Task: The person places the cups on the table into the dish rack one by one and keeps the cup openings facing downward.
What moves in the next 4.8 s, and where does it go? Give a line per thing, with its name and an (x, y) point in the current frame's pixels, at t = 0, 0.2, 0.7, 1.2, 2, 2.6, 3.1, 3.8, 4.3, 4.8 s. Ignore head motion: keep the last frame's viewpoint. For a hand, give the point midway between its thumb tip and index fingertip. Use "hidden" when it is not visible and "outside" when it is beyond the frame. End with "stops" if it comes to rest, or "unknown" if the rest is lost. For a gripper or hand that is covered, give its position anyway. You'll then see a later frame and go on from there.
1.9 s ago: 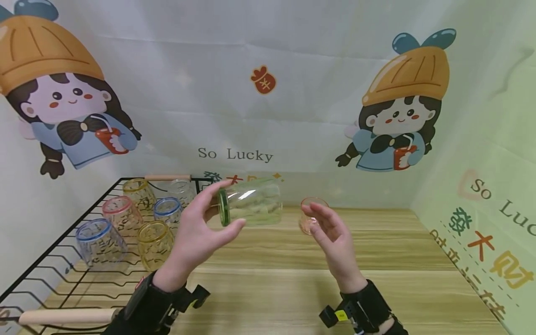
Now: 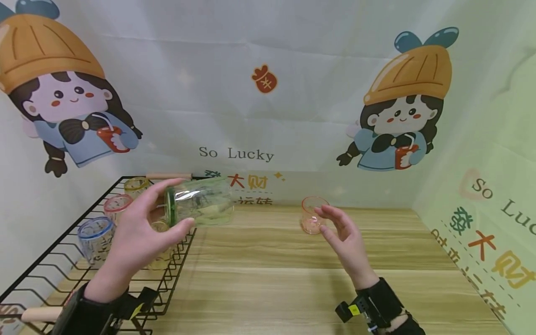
green glass cup: (200, 202) (194, 204) (185, 208) (173, 215) (145, 222) (134, 232) (119, 243) (106, 255) (98, 262) (89, 265)
left hand: (189, 198) (184, 200) (175, 203) (163, 207) (138, 212) (128, 220) (115, 230) (108, 237) (101, 242) (93, 245)

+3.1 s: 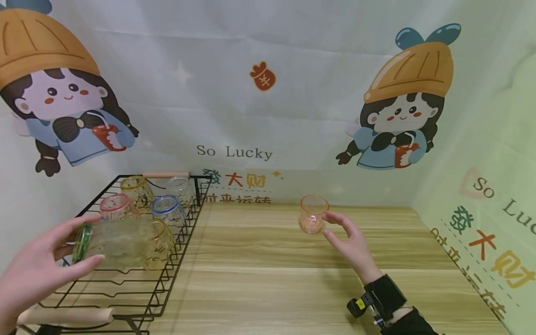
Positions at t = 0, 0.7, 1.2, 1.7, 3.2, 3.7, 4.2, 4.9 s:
green glass cup: (116, 244) (103, 257) (94, 263) (85, 266) hidden hidden (74, 278) (76, 277)
left hand: (112, 230) (104, 238) (97, 242) (90, 245) unknown
right hand: (314, 218) (315, 217) (315, 215) (317, 210) (314, 206) (313, 206) (311, 207) (308, 206)

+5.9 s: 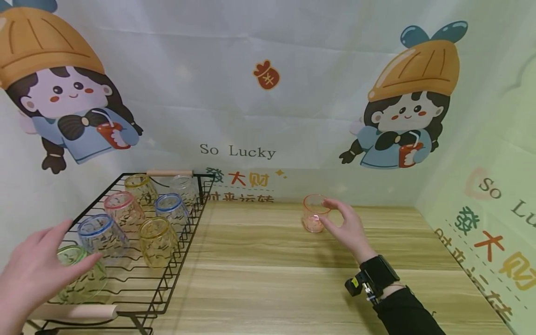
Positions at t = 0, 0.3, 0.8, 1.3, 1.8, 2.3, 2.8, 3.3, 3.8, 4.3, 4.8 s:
left hand: (91, 229) (101, 225) (115, 221) (129, 209) (144, 201) (158, 195) (171, 190) (193, 195) (209, 201) (220, 205) (227, 209)

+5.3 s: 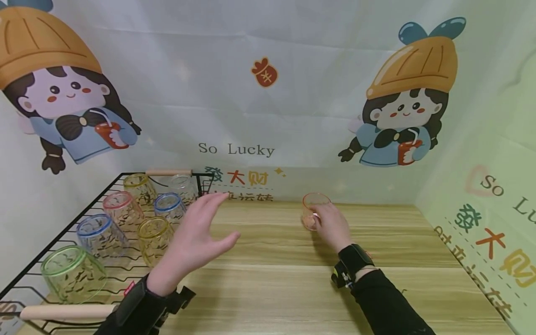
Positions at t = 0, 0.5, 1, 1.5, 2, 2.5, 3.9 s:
orange-pink glass cup: (315, 212) (315, 211) (316, 212) (318, 212) (318, 213) (315, 210) (300, 203)

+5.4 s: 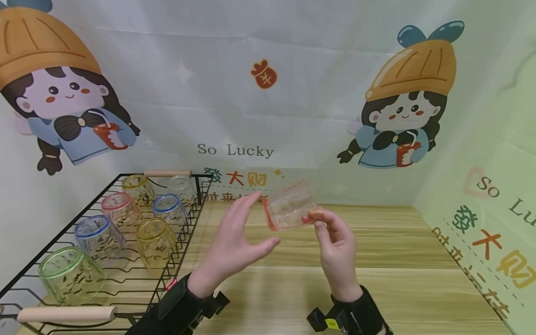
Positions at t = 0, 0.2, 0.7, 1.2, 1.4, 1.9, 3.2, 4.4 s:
orange-pink glass cup: (291, 205) (288, 206) (287, 207) (287, 208) (288, 208) (285, 209) (259, 209) (231, 209)
left hand: (263, 212) (265, 210) (268, 210) (268, 210) (267, 209) (266, 209) (241, 207) (215, 206)
right hand: (303, 214) (303, 215) (300, 216) (300, 215) (300, 215) (305, 212) (312, 214) (317, 219)

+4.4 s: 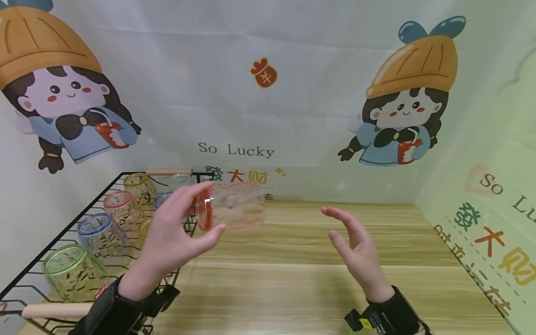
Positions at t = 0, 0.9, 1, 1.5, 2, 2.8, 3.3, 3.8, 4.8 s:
orange-pink glass cup: (231, 207) (209, 219) (206, 221) (194, 230) (179, 235) (163, 245) (153, 253) (146, 258) (136, 265)
left hand: (215, 203) (199, 211) (197, 213) (188, 219) (176, 224) (163, 233) (156, 238) (149, 243) (138, 247)
right hand: (318, 216) (317, 223) (318, 224) (318, 225) (320, 226) (321, 228) (321, 232) (322, 234) (325, 235)

